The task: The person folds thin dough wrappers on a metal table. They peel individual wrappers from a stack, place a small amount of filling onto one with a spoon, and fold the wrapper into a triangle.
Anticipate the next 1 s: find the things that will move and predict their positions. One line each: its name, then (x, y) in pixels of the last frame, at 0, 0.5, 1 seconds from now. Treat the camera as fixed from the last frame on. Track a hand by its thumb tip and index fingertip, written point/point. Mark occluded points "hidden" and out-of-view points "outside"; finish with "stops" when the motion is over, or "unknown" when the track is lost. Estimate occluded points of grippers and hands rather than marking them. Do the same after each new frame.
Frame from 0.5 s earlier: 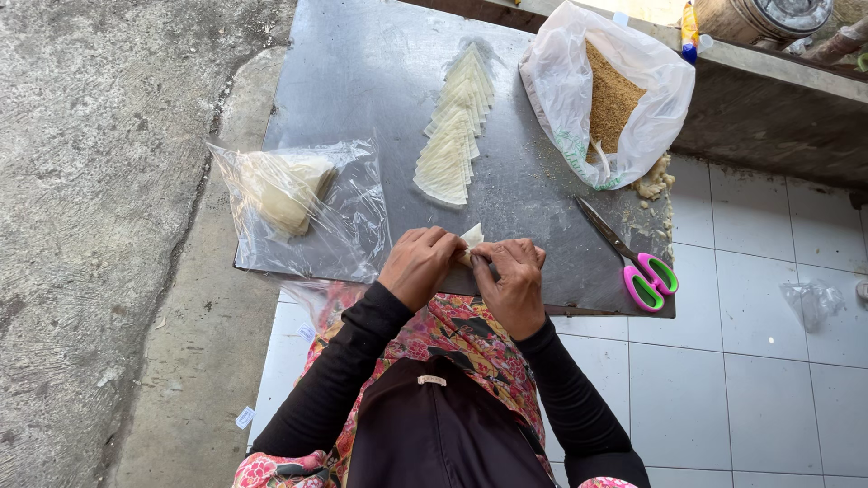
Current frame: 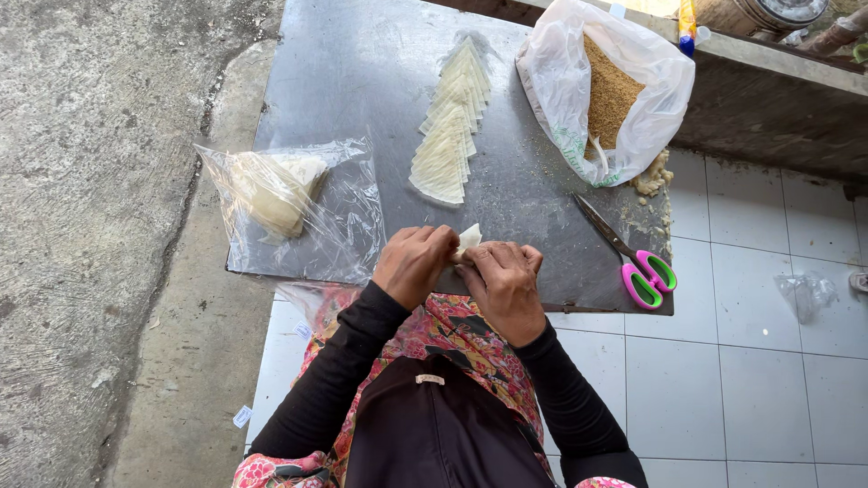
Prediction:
left hand: (450, 252)/(450, 243) (455, 269)/(452, 264) (459, 264)/(451, 255)

